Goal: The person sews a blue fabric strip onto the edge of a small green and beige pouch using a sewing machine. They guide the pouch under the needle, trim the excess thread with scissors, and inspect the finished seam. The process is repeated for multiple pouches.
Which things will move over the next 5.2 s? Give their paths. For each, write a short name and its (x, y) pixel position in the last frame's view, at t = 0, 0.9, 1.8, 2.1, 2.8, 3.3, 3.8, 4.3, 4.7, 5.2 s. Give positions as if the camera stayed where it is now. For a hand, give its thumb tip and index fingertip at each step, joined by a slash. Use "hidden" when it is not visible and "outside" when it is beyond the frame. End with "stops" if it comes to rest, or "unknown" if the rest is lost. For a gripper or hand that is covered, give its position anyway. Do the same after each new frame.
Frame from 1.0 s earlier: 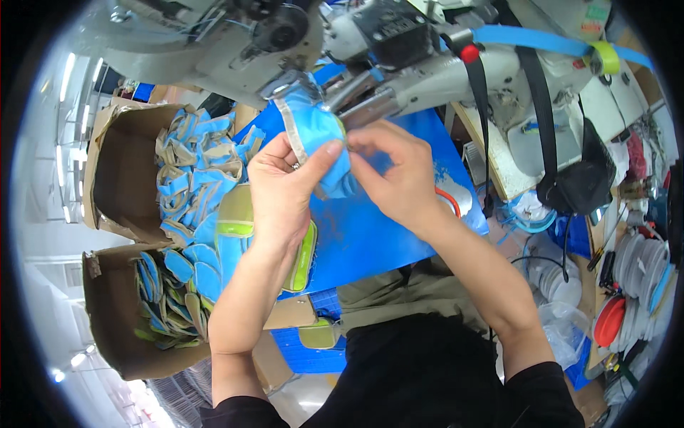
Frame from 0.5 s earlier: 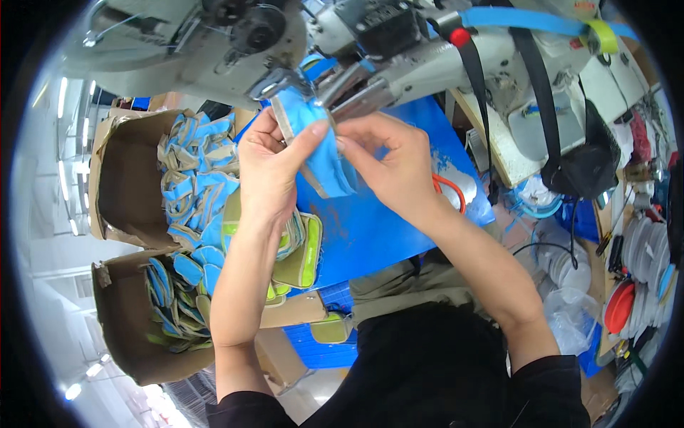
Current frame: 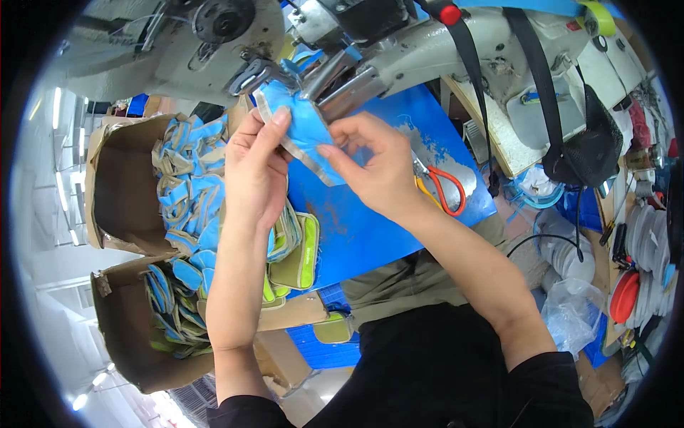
blue pouch with beige trim: (301, 131) (318, 148) (312, 143) (320, 151) (336, 158) (330, 156) (330, 166) (328, 160) (322, 155) (325, 127)
left hand: (283, 115)/(284, 106) (312, 110)/(293, 89) (305, 125)/(286, 99) (318, 116)/(293, 92) (320, 112)/(296, 82) (318, 109)/(293, 83) (291, 105)/(288, 92) (277, 97)/(281, 85) (281, 86)/(279, 76) (280, 91)/(279, 77)
right hand: (322, 153)/(330, 137) (330, 153)/(332, 135) (326, 158)/(326, 133) (332, 157)/(327, 134) (447, 46)/(441, 47) (336, 140)/(337, 122) (330, 145)/(324, 130) (328, 137)/(321, 123) (339, 143)/(327, 128) (372, 117)/(367, 93)

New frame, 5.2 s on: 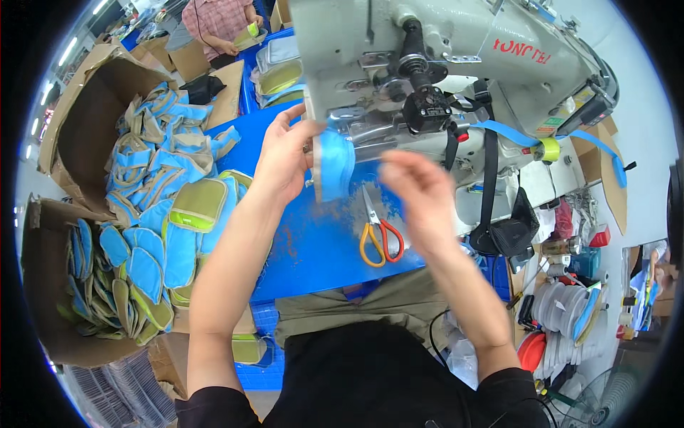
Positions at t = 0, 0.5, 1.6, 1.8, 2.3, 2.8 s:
blue pouch with beige trim: (335, 164) (330, 137) (297, 216) (298, 216) (289, 246) (321, 255)
scissors with red and yellow handles: (376, 228) (376, 228) (374, 244) (358, 247) (385, 234) (383, 236)
left hand: (322, 123)/(312, 107) (332, 132)/(334, 124) (291, 218)/(291, 201) (295, 216)/(293, 199) (219, 250)/(244, 232) (334, 309)/(343, 281)
right hand: (388, 173)/(387, 156) (609, 61)/(605, 69) (378, 265)/(382, 232) (351, 272)/(364, 232) (386, 246)/(403, 228) (340, 302)/(352, 243)

